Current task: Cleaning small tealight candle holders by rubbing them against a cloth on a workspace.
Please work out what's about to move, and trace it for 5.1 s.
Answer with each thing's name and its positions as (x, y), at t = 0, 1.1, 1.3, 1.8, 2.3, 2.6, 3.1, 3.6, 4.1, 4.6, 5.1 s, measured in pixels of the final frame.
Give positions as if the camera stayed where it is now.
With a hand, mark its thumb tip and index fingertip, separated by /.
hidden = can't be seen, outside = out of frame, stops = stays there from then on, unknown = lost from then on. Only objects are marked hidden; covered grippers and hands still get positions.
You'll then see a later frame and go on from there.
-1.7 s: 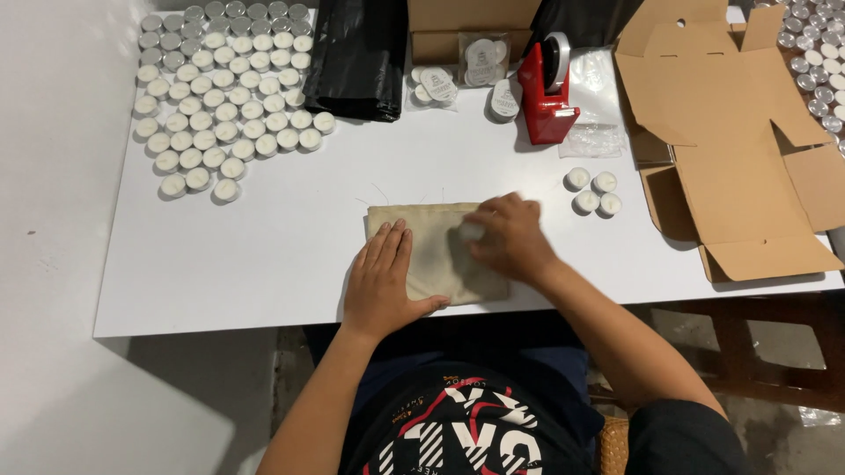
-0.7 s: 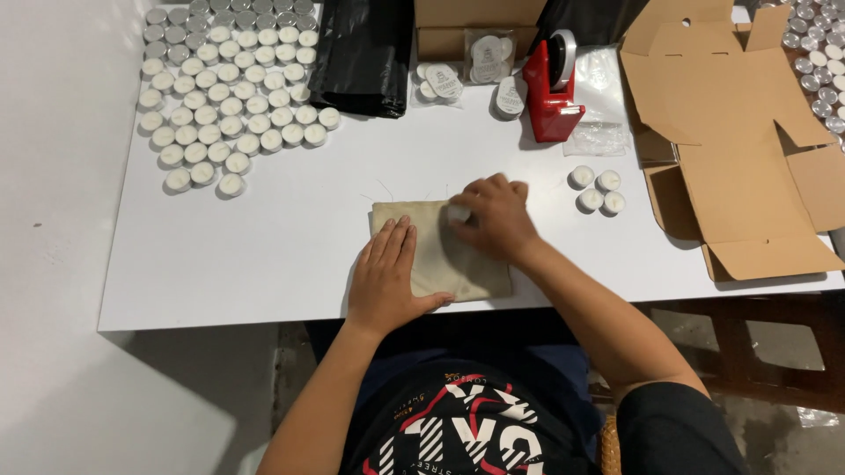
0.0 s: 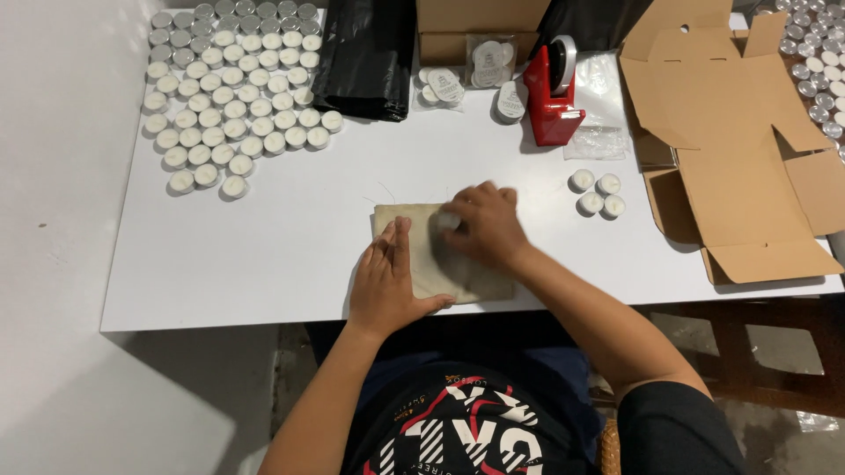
white tealight candle in metal cup: (449, 220) (436, 266) (483, 203) (449, 272) (493, 207) (484, 217) (458, 258) (488, 242) (501, 209) (458, 246) (455, 245)
right hand: (446, 236)/(445, 210) (433, 282)/(428, 257) (480, 217)/(478, 198) (444, 286)/(442, 265) (487, 220)/(488, 200) (482, 231)/(482, 208) (456, 274)/(449, 248) (487, 256)/(482, 233) (492, 219)/(493, 197) (459, 255)/(456, 237) (448, 259)/(453, 237)

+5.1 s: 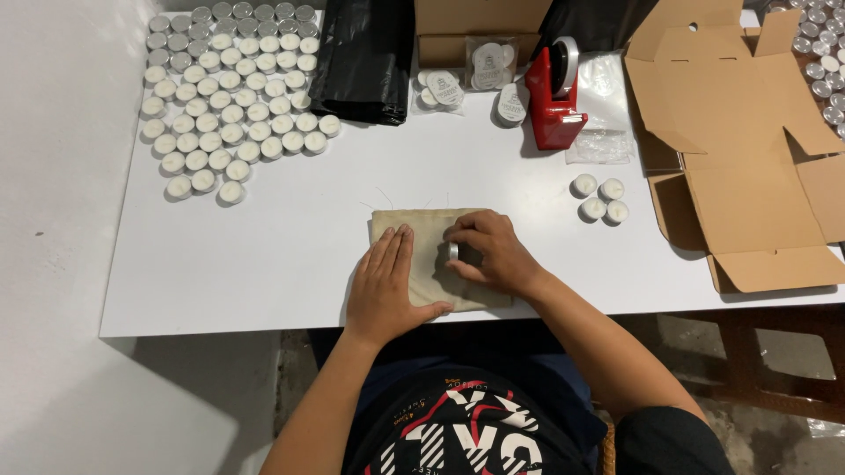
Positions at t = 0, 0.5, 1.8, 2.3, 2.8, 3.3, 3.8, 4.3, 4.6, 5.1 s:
right hand: (446, 265)/(451, 242) (451, 252)/(453, 229) (446, 275)/(453, 255) (449, 265)/(457, 245) (448, 260)/(453, 233) (458, 245)/(454, 236) (459, 248)/(457, 237) (456, 254)/(453, 232) stops

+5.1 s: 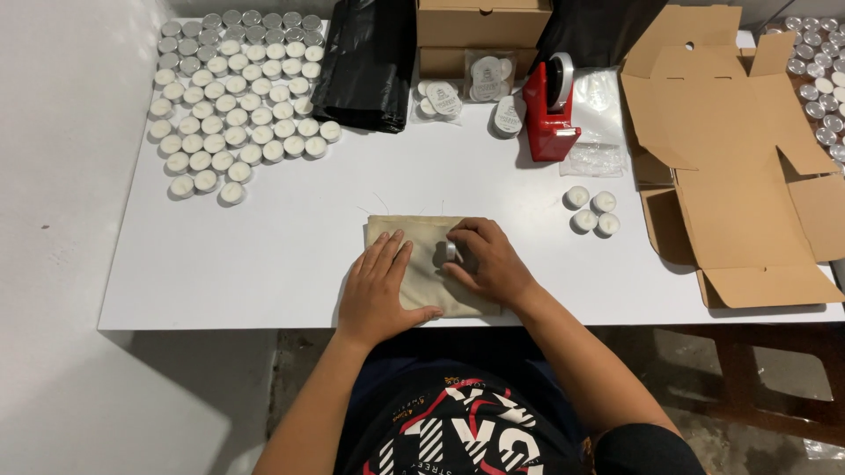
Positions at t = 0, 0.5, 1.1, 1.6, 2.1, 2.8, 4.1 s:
white tealight candle in metal cup: (450, 251) (452, 251) (453, 255) (452, 256) (453, 257) (453, 271) (457, 254)
right hand: (445, 264)/(450, 239) (445, 264)/(448, 237) (448, 265)/(449, 242) (447, 267)/(449, 245) (445, 271)/(448, 243) (446, 283)/(452, 259) (454, 249)/(453, 240)

